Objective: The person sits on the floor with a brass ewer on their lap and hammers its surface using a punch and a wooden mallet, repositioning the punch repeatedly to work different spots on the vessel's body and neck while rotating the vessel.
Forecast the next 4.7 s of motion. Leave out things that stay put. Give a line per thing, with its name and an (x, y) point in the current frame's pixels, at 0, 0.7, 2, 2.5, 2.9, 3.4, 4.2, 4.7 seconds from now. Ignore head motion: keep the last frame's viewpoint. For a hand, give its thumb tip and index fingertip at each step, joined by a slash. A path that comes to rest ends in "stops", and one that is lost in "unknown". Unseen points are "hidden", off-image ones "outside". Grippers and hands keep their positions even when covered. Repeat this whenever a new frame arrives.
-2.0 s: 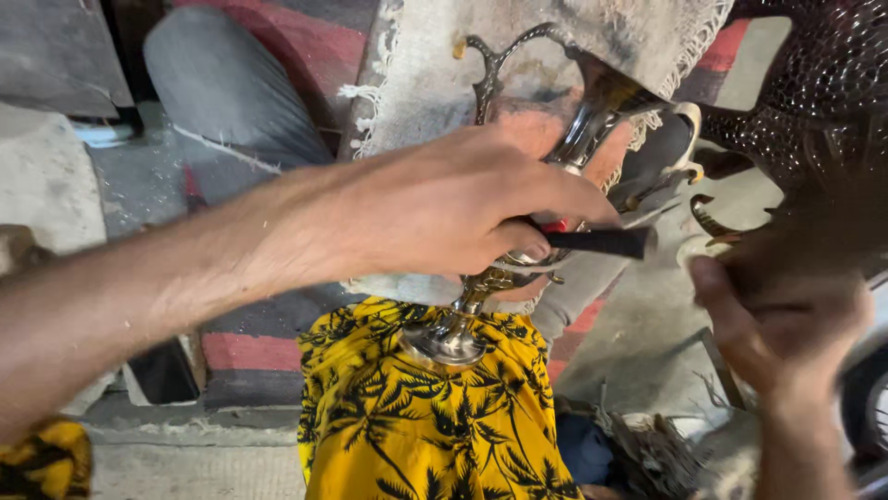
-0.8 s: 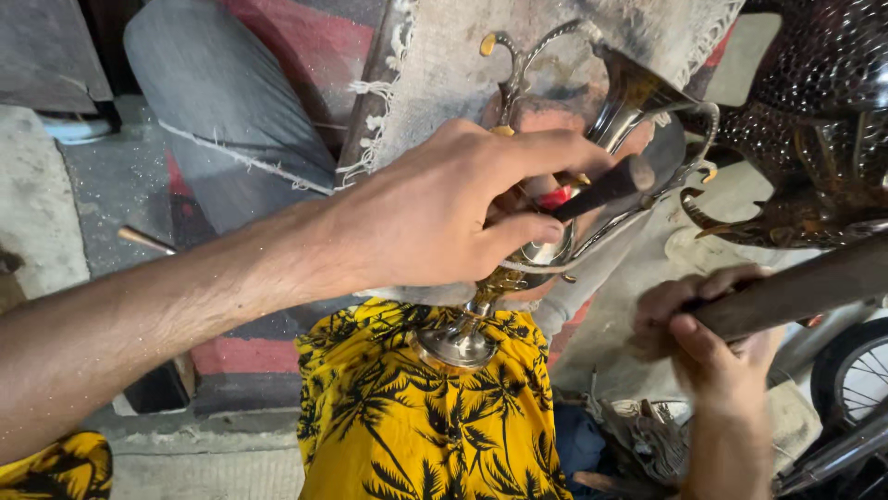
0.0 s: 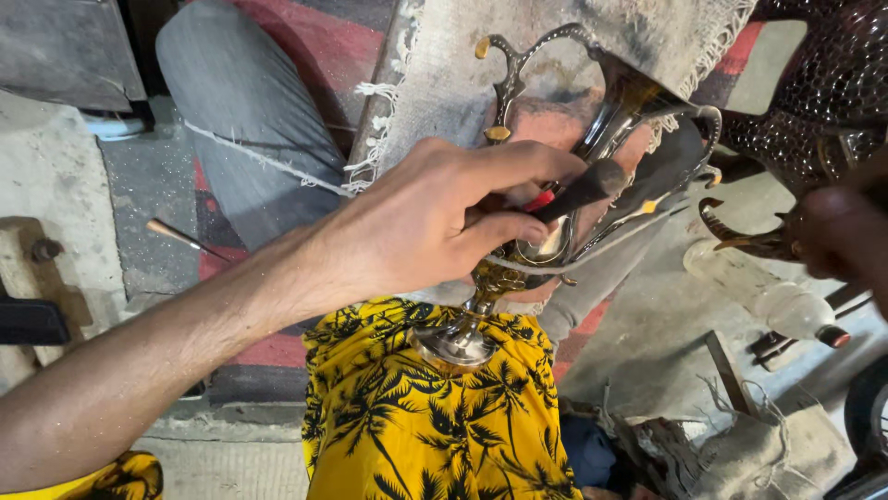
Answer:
two-handled dark brass ewer: (549, 222) (549, 222) (549, 222) (549, 222) (549, 222) (549, 222) (557, 226) (583, 238)
dark metal punch: (576, 194) (522, 183) (588, 191) (622, 277) (600, 324) (558, 395) (566, 456) (620, 458)
wooden mallet stick: (867, 181) (783, 73) (656, 99) (788, 304) (747, 391) (856, 253) (743, 259) (783, 259)
left hand: (540, 236)/(587, 171) (498, 238)/(512, 175) (559, 239)/(580, 190) (553, 267)/(645, 263) (521, 278)/(615, 314) (511, 356)/(583, 374) (536, 444)/(574, 440) (583, 432)/(638, 442)
right hand: (751, 235)/(775, 200) (713, 170)/(715, 115) (741, 203)/(740, 185) (691, 294)/(692, 317) (661, 335)/(701, 332) (620, 328)/(652, 314) (571, 396)/(592, 343) (600, 373)/(624, 332)

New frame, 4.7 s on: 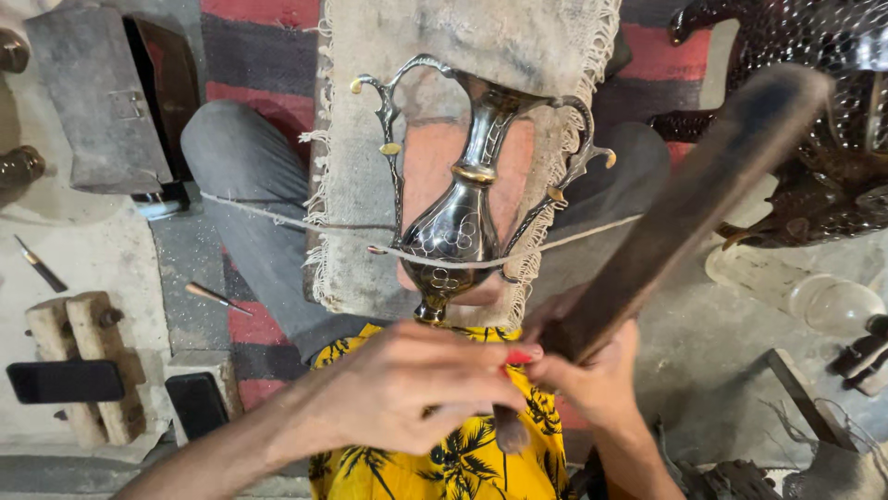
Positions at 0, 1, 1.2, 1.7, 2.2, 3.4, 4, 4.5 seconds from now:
dark metal punch: (506, 417) (435, 120) (458, 115) (514, 108) (551, 157) (465, 89) (461, 109) (424, 118)
wooden mallet stick: (687, 215) (752, 32) (625, 31) (594, 79) (678, 163) (743, 75) (519, 66) (618, 8)
left hand: (478, 398)/(515, 395) (455, 162)/(429, 106) (461, 158)/(440, 96) (485, 153)/(510, 84) (496, 167)/(567, 139) (446, 135)/(454, 66) (457, 150)/(444, 86) (451, 161)/(421, 105)
right hand: (531, 357)/(559, 316) (656, 123)/(665, 96) (652, 120)/(661, 94) (664, 154)/(687, 135) (637, 203)/(663, 193) (680, 167)/(692, 125) (625, 97)/(616, 49) (629, 96)/(622, 44)

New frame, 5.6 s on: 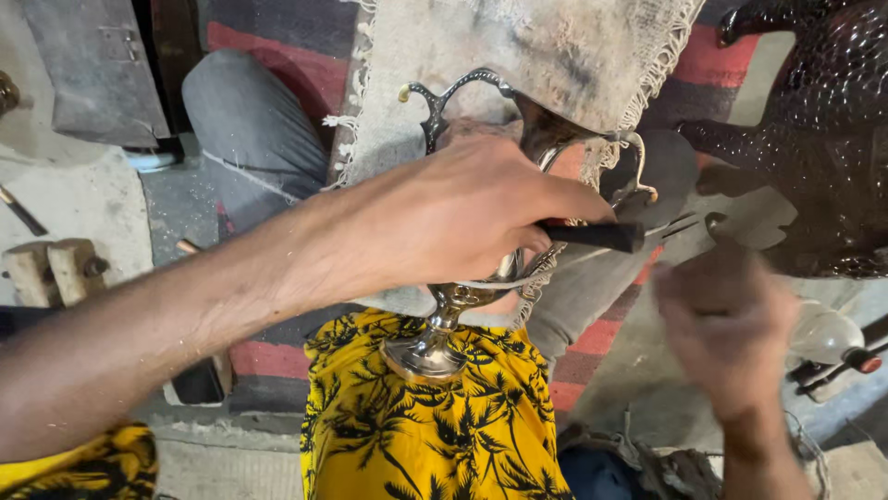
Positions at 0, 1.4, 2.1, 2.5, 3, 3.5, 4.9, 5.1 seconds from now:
dark metal punch: (591, 235) (516, 167) (487, 161) (525, 152) (517, 147) (473, 165) (556, 290) (563, 237)
wooden mallet stick: (735, 222) (778, 191) (776, 121) (756, 84) (685, 68) (553, 87) (766, 382) (758, 292)
left hand: (534, 230)/(609, 215) (484, 207)/(515, 135) (482, 198)/(487, 124) (495, 198)/(500, 140) (493, 197)/(500, 135) (488, 210)/(467, 148) (472, 266)/(552, 280) (481, 236)/(564, 241)
right hand: (669, 274)/(701, 269) (705, 231)/(719, 225) (690, 235)/(713, 228) (680, 175)/(703, 166) (668, 149)/(690, 140) (655, 138)/(680, 127) (624, 305)/(629, 319) (623, 294)/(630, 304)

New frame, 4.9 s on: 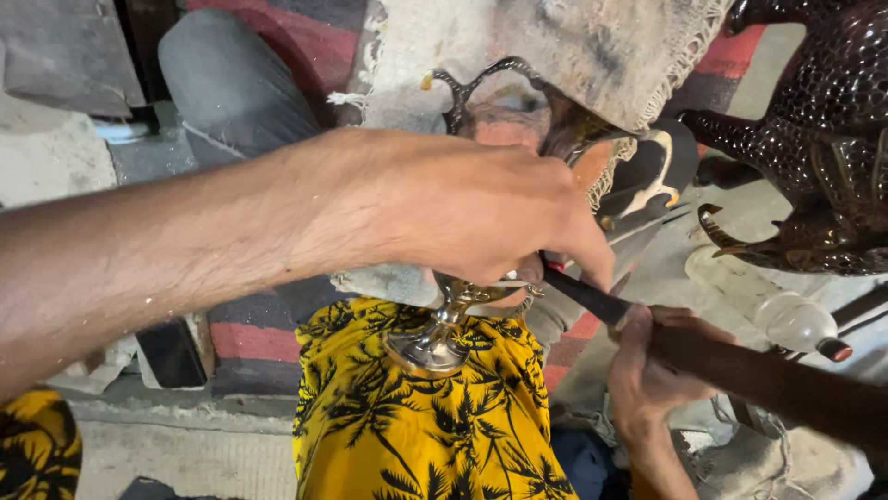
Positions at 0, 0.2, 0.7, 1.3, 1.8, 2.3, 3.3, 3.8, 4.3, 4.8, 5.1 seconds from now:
dark metal punch: (583, 294) (594, 241) (565, 163) (517, 145) (466, 159) (487, 164) (586, 269) (556, 320) (581, 318) (572, 326) (571, 327)
wooden mallet stick: (770, 382) (766, 294) (792, 127) (744, 55) (547, 82) (616, 32) (719, 285) (748, 441) (758, 402) (731, 420) (714, 470)
left hand: (495, 267)/(578, 284) (507, 236)/(593, 245) (527, 205)/(558, 136) (512, 201)/(505, 126) (491, 203)/(467, 145) (499, 214)/(485, 153) (519, 264)/(586, 255) (504, 288)/(577, 332) (520, 302)/(592, 316) (518, 295)/(576, 313) (513, 291)/(571, 312)
right hand: (633, 302)/(637, 316) (631, 290)/(637, 300) (709, 227)/(725, 223) (685, 157)/(683, 142) (676, 115)/(675, 83) (688, 126)/(694, 75) (648, 308)/(660, 322) (616, 334)/(644, 354) (599, 336)/(631, 344) (609, 359)/(637, 373) (608, 371)/(651, 397)

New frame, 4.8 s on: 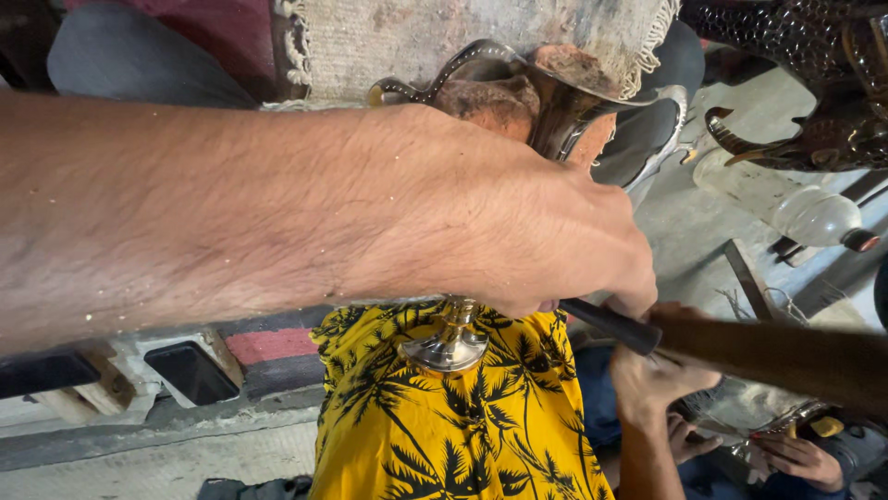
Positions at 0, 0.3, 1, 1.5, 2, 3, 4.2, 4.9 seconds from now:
dark metal punch: (610, 324) (609, 324) (614, 313) (577, 345) (580, 234) (545, 221) (586, 342) (621, 309)
wooden mallet stick: (777, 358) (764, 413) (762, 375) (679, 393) (794, 258) (597, 113) (744, 397) (740, 305)
left hand: (544, 297)/(612, 307) (538, 293)/(606, 306) (526, 278)/(595, 297) (530, 281)/(603, 315) (540, 276)/(602, 208) (526, 267)/(525, 207) (529, 316)/(631, 335) (554, 306)/(661, 299)
right hand: (639, 311)/(670, 322) (640, 327)/(689, 345) (629, 321)/(647, 325) (644, 320)/(667, 333) (664, 312)/(682, 284) (712, 174)/(730, 152) (645, 305)/(679, 315) (638, 273)/(638, 279)

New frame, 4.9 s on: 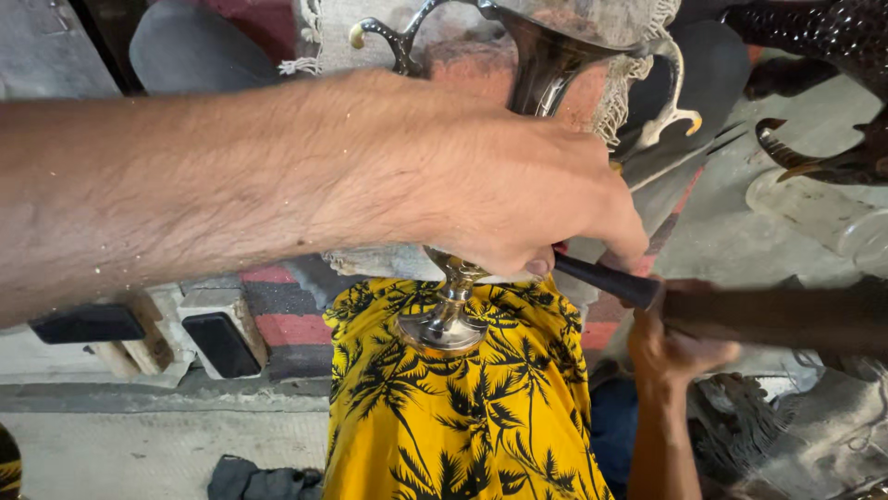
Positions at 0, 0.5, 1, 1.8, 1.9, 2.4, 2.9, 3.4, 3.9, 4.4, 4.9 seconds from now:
two-handled dark brass ewer: (530, 104) (530, 104) (530, 104) (530, 104) (530, 104) (530, 104) (530, 104) (530, 104) (504, 197) (516, 181) (505, 151)
dark metal punch: (608, 279) (601, 267) (581, 215) (478, 194) (487, 185) (571, 210) (593, 261) (576, 309) (523, 402) (504, 385) (367, 147)
wooden mallet stick: (777, 317) (764, 279) (747, 174) (741, 42) (642, 49) (855, 88) (682, 223) (722, 351) (776, 406) outside (735, 88)
left hand: (534, 272)/(654, 271) (527, 237)/(639, 235) (502, 224)/(586, 191) (495, 229)/(472, 175) (498, 227)/(477, 165) (529, 244)/(560, 191) (529, 254)/(617, 245) (499, 286)/(586, 293) (514, 367)/(532, 367) (496, 349)/(513, 357) (356, 173)/(358, 132)
right hand: (657, 275)/(658, 283) (640, 283)/(643, 295) (677, 262)/(705, 262) (710, 117)/(724, 105) (712, 114)/(726, 99) (730, 157)/(751, 124) (671, 262)/(709, 268) (621, 281)/(632, 294) outside (638, 367)/(652, 385) (547, 229)/(585, 193)

